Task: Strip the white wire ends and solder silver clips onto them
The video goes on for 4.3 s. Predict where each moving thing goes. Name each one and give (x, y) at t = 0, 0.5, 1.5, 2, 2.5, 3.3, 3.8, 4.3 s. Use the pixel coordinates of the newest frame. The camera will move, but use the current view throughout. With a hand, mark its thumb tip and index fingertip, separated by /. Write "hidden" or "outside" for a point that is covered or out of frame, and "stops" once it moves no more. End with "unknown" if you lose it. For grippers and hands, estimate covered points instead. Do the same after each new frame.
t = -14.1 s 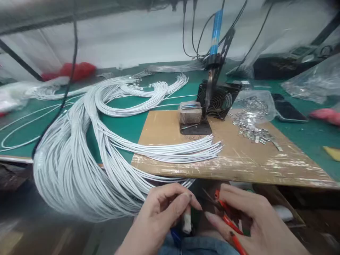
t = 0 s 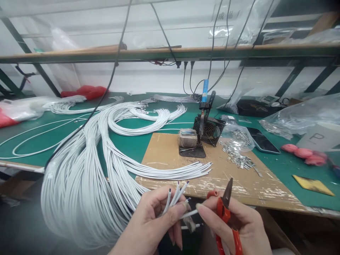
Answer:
red-handled scissors: (224, 212) (243, 212) (227, 213) (234, 215) (239, 217) (238, 223) (221, 242) (222, 243)
bunch of white wires: (175, 202) (179, 202) (183, 206) (187, 208) (187, 203) (188, 207) (191, 209) (192, 209)
left hand: (191, 200)/(185, 213) (195, 207)/(188, 212) (192, 203)/(186, 211) (194, 210)/(193, 210) (194, 201)/(195, 213) (197, 214)/(203, 223) (209, 220)/(202, 236) (203, 220)/(201, 233)
right hand: (198, 204)/(202, 220) (219, 203)/(216, 198) (201, 201)/(202, 210) unknown

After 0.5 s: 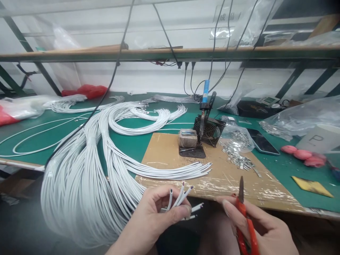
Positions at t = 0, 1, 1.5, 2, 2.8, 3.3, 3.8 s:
red-handled scissors: (242, 212) (227, 213) (233, 215) (239, 218) (238, 223) (220, 242) (221, 244)
bunch of white wires: (179, 202) (183, 206) (186, 208) (187, 203) (188, 207) (191, 209) (191, 209)
left hand: (195, 207)/(187, 212) (192, 203)/(185, 211) (194, 210)/(193, 210) (194, 201)/(195, 213) (197, 214)/(202, 223) (208, 220)/(201, 236) (203, 220)/(201, 233)
right hand: (219, 204)/(215, 199) (201, 202)/(202, 210) unknown

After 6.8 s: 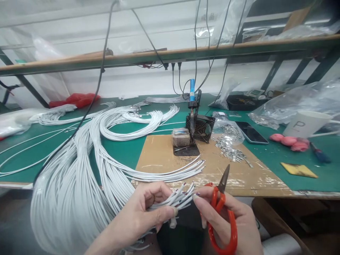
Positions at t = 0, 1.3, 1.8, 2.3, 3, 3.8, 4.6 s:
red-handled scissors: (220, 201) hidden hidden (232, 212) (202, 211) (228, 217) (235, 200)
bunch of white wires: (176, 199) (168, 193) (168, 194) (169, 194) (172, 197) (178, 201) (173, 202)
left hand: (180, 209)/(173, 209) (172, 196)/(169, 196) (173, 195)/(169, 198) (173, 196)/(168, 202) (176, 199)/(171, 203) (188, 201)/(185, 207) (184, 198)/(187, 207)

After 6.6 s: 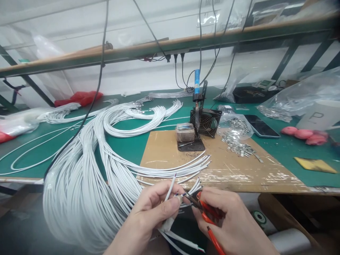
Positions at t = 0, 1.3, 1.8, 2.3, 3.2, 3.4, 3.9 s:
red-handled scissors: (205, 212) (229, 206) (244, 204) (267, 206) (271, 212) (273, 210) (251, 207)
bunch of white wires: (174, 196) (174, 197) (188, 213) (187, 199) stops
bunch of white wires: hidden hidden hidden (186, 169) (182, 166) (182, 163) (186, 177)
left hand: (185, 195)/(185, 200) (186, 194)/(188, 199) (204, 230)/(201, 205) (162, 175)/(162, 165) (163, 173)/(164, 179) (163, 173)/(163, 178) (191, 181)/(185, 188)
right hand: (203, 217)/(213, 225) (210, 193)/(229, 217) (220, 190)/(231, 211) (240, 195)/(253, 218) (244, 200)/(252, 219) (246, 199)/(260, 224) (227, 196)/(225, 201)

